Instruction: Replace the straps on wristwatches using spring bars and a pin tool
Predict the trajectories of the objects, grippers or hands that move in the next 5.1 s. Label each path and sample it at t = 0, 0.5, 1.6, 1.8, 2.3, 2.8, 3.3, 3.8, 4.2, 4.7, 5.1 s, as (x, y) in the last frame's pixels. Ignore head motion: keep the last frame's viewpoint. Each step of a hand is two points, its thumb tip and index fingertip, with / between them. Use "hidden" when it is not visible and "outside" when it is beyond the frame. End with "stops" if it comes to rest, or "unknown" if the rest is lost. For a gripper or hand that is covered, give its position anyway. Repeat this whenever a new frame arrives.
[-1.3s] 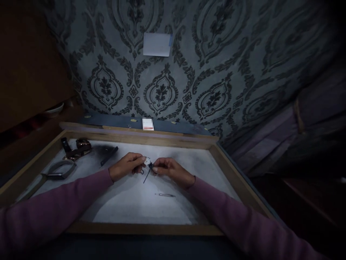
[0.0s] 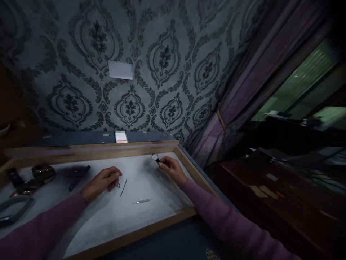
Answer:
white-faced watch with black strap: (156, 158) (159, 158) (175, 152) (174, 153) (172, 153) stops
metal watch with brown leather strap: (25, 188) (25, 188) (25, 188) (25, 188) (25, 188) (25, 188) (31, 177) (51, 168) (101, 170) (118, 173) (118, 173)
left hand: (123, 175)/(121, 177) (124, 175)/(121, 177) (124, 176)/(121, 178) (124, 176)/(121, 178) (124, 177)/(122, 179) (83, 168)/(87, 168) (39, 184)/(37, 179) (52, 166)/(50, 167) (105, 168)/(101, 166) (120, 179)/(119, 174) (119, 180)/(117, 176)
right hand: (157, 163)/(160, 164) (160, 162)/(162, 164) (177, 156)/(176, 152) (176, 156)/(177, 152) (169, 155)/(168, 155) (148, 161)/(149, 165) (137, 169)/(136, 171) (136, 170)/(135, 174) (120, 171)/(116, 166) (126, 166)/(123, 166) (128, 172)/(124, 169)

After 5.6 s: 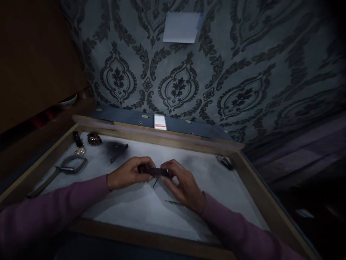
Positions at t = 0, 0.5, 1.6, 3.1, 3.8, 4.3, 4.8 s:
metal watch with brown leather strap: (155, 173) (161, 175) (165, 179) (156, 178) (157, 174) (158, 180) (159, 180)
left hand: (155, 180)/(153, 175) (164, 182)/(161, 181) (166, 170)/(159, 173) (161, 171)/(159, 168) (163, 179)/(157, 175) (163, 171)/(154, 169) (162, 171)/(159, 168)
right hand: (164, 175)/(161, 173) (169, 165)/(165, 168) (169, 167)/(171, 164) (166, 168)/(168, 166) (164, 169)/(167, 168) (164, 170)/(167, 157) (160, 178)/(159, 164)

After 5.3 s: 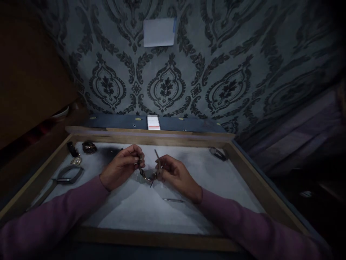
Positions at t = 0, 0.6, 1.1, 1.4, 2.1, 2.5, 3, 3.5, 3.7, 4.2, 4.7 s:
metal watch with brown leather strap: (149, 178) (151, 174) (154, 164) (155, 161) (153, 165) (153, 165) (156, 166) (149, 170) (150, 171) (146, 167) (146, 169)
left hand: (141, 160)/(141, 155) (138, 158)/(137, 154) (132, 157)/(133, 153) (132, 154)/(131, 153) (131, 159)/(133, 158) (148, 168)/(147, 165) (148, 166)/(151, 167) (153, 162)/(151, 164) (157, 175)/(152, 162) (152, 173)/(148, 165) (153, 175)/(150, 171)
right hand: (157, 172)/(156, 166) (162, 158)/(166, 158) (164, 154)/(169, 157) (167, 155)/(171, 157) (180, 162)/(184, 159) (171, 168)/(167, 164) (172, 168)/(169, 168) (161, 184)/(159, 187) (153, 187)/(151, 189) (176, 201)/(175, 198) (175, 199)/(175, 202)

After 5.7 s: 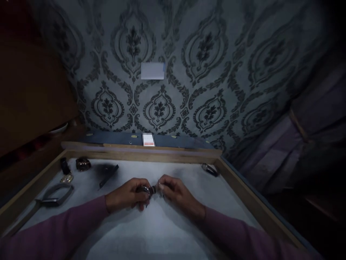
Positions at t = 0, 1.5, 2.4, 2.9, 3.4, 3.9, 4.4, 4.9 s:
silver spring bar tool: (161, 188) (159, 186) (193, 211) (189, 211) (165, 187) (159, 194) stops
left hand: (154, 196)/(150, 195) (155, 203)/(151, 201) (155, 200)/(151, 203) (154, 201)/(151, 202) (154, 202)/(151, 202) (153, 207)/(151, 202) (153, 204)/(151, 201) (153, 204)/(151, 201)
right hand: (157, 184)/(159, 189) (156, 179)/(156, 185) (192, 214)/(190, 219) (189, 212)/(184, 216) (165, 188)/(165, 196) (158, 192)/(157, 200) (157, 195)/(157, 206) (158, 196)/(161, 208)

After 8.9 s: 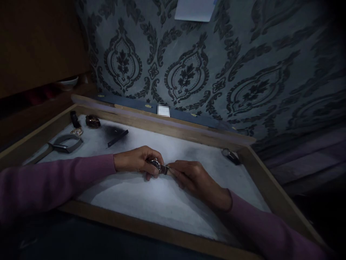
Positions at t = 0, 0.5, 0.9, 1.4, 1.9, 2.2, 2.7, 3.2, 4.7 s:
left hand: (162, 176)/(162, 172) (165, 175)/(163, 171) (164, 174)/(162, 171) (165, 175)/(163, 171) (162, 175)/(162, 171) (163, 176)/(162, 173) (163, 176)/(161, 174) (168, 173)/(160, 173) (157, 175)/(154, 174)
right hand: (169, 170)/(170, 181) (170, 169)/(170, 180) (170, 169)/(169, 179) (171, 169)/(168, 178) (171, 169)/(171, 181) (173, 169)/(172, 181) (178, 173)/(172, 181) (173, 167)/(173, 178) (162, 168)/(170, 182)

